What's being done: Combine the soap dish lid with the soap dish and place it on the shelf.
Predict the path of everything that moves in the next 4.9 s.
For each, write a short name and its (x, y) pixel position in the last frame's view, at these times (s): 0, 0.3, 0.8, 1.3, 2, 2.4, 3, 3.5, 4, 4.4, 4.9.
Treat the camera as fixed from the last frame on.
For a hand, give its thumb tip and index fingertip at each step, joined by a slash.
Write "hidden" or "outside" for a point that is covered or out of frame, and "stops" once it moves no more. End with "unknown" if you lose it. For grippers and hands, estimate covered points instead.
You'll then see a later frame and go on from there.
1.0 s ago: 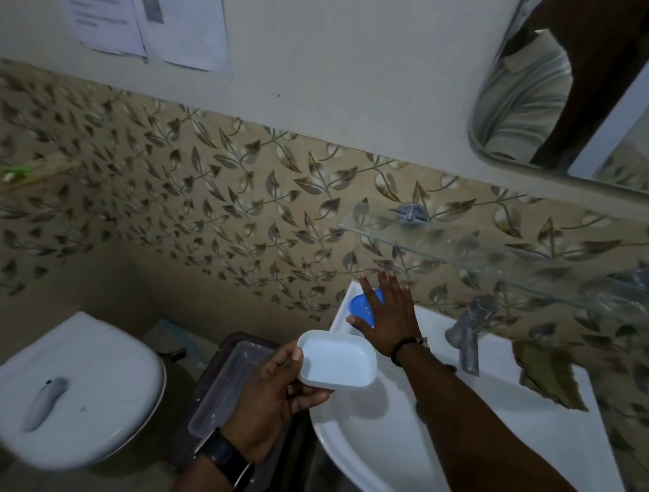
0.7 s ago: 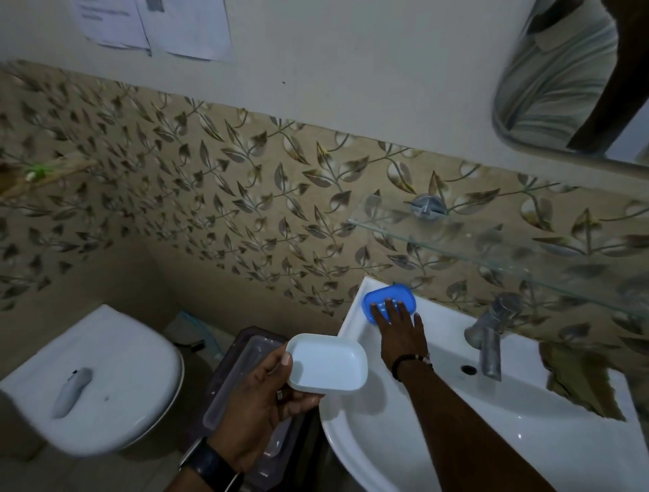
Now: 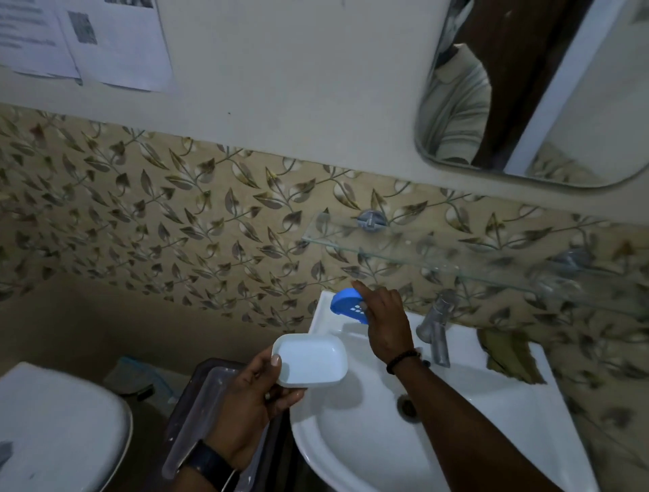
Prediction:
white soap dish lid: (310, 360) (339, 357) (406, 393) (445, 369) (511, 328) (509, 331) (505, 242) (480, 243) (484, 247) (470, 243) (470, 243)
blue soap dish base: (352, 305) (380, 316) (421, 366) (453, 390) (513, 352) (509, 352) (499, 266) (476, 263) (481, 266) (475, 265) (468, 264)
left hand: (280, 359)/(289, 350) (313, 357)/(321, 347) (392, 368)/(398, 351) (439, 380)/(441, 360) (497, 355)/(500, 309) (483, 345)/(490, 312) (477, 268)/(504, 219) (456, 259)/(482, 226) (456, 263)/(483, 230) (547, 269)/(554, 230) (573, 382)/(576, 354)
right hand: (370, 308)/(357, 281) (393, 297)/(384, 280) (423, 335)/(418, 325) (452, 358)/(441, 343) (544, 365)/(558, 321) (543, 360)/(563, 326) (524, 272)/(545, 239) (486, 266)/(502, 238) (484, 268)/(501, 231) (552, 273)/(591, 232) (573, 381)/(620, 347)

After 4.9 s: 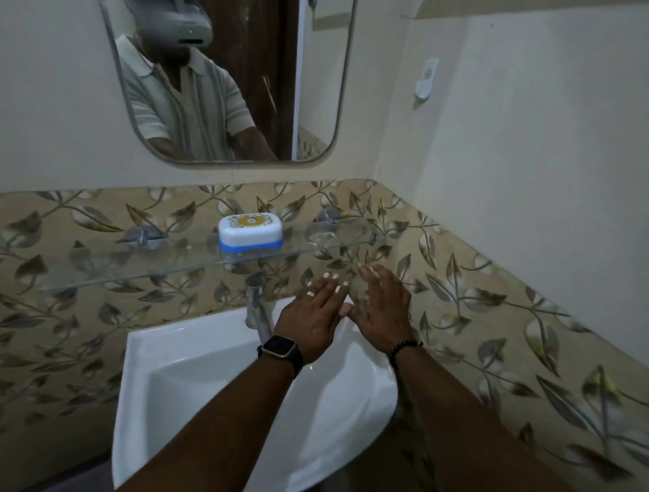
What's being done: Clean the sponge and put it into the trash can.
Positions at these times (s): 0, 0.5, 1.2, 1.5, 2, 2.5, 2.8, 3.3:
olive green sponge cloth: hidden hidden (325, 300) (341, 302) (273, 283) (12, 391) outside outside
left hand: (342, 306)/(342, 285) (329, 303)/(322, 278) (319, 315)/(328, 307) (324, 301)/(332, 295) (251, 293)/(257, 285) outside outside outside
right hand: (347, 305)/(363, 268) (327, 306)/(338, 273) (344, 324)/(332, 310) (350, 312)/(350, 299) (285, 289)/(280, 275) (47, 360)/(24, 362) outside outside

